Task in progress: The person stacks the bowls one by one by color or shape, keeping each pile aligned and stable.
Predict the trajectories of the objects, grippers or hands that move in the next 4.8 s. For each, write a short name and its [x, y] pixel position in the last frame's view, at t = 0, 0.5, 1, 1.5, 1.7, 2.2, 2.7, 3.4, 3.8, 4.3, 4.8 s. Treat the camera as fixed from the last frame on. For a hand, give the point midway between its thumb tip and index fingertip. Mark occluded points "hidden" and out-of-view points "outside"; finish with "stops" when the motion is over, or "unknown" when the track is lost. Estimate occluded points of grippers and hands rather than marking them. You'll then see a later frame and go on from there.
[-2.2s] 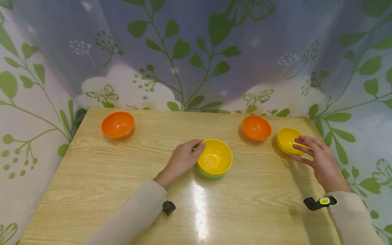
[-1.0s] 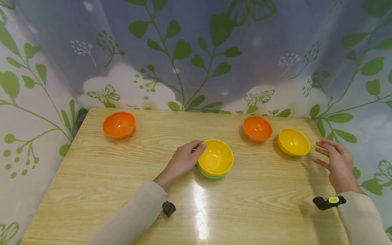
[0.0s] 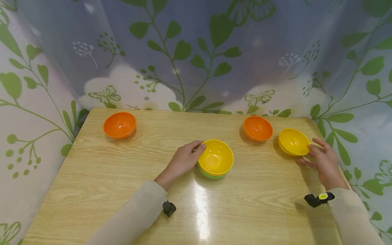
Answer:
yellow plastic bowl: [295, 142] [294, 143] [294, 143] [295, 141] [293, 140] [288, 136] [279, 134] [262, 136] [251, 138] [241, 141] [232, 143]
right hand: [303, 139] [299, 141] [300, 142] [301, 141] [300, 139] [295, 133] [286, 130] [270, 130] [260, 131] [250, 133] [241, 135]

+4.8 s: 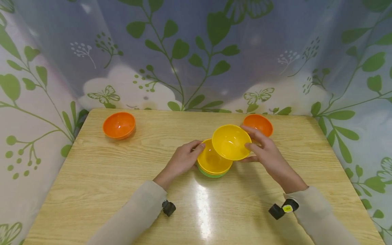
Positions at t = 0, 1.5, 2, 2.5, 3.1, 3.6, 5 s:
yellow plastic bowl: [232, 142] [219, 153] [217, 154] stops
right hand: [241, 134] [228, 142] [227, 145] [225, 146] [231, 144] [243, 143] [265, 134]

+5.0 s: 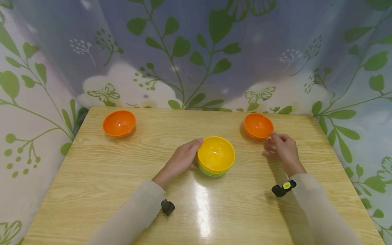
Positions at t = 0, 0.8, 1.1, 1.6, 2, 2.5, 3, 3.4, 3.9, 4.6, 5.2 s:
orange plastic bowl: [258, 127] [258, 126] [258, 127] [257, 128] [251, 129] [246, 129] [241, 129] [237, 129] [231, 136] [229, 139] [223, 146]
right hand: [266, 133] [265, 130] [265, 129] [265, 130] [260, 128] [255, 127] [250, 125] [246, 124] [240, 128] [238, 130] [232, 135]

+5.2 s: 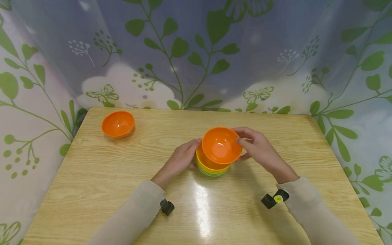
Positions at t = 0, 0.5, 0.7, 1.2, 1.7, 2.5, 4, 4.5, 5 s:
orange plastic bowl: [222, 146] [217, 150] stops
orange plastic bowl: [118, 125] [118, 125] [118, 125] [118, 125] [118, 125] [118, 125] [118, 125] [128, 126] [148, 127]
left hand: [204, 142] [203, 142] [203, 142] [200, 140] [188, 133] [140, 114] [110, 123] [120, 123] [140, 120]
right hand: [230, 135] [226, 140] [226, 140] [225, 141] [224, 141] [221, 144] stops

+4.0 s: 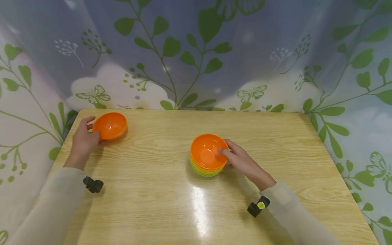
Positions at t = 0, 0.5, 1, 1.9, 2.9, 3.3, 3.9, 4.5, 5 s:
orange plastic bowl: [110, 127] [120, 127] [141, 128] [165, 130] [183, 134] [188, 135] [199, 140] [209, 147] [210, 150]
left hand: [101, 124] [112, 124] [133, 121] [156, 121] [173, 123] [177, 123] [189, 128] [197, 135] [198, 138]

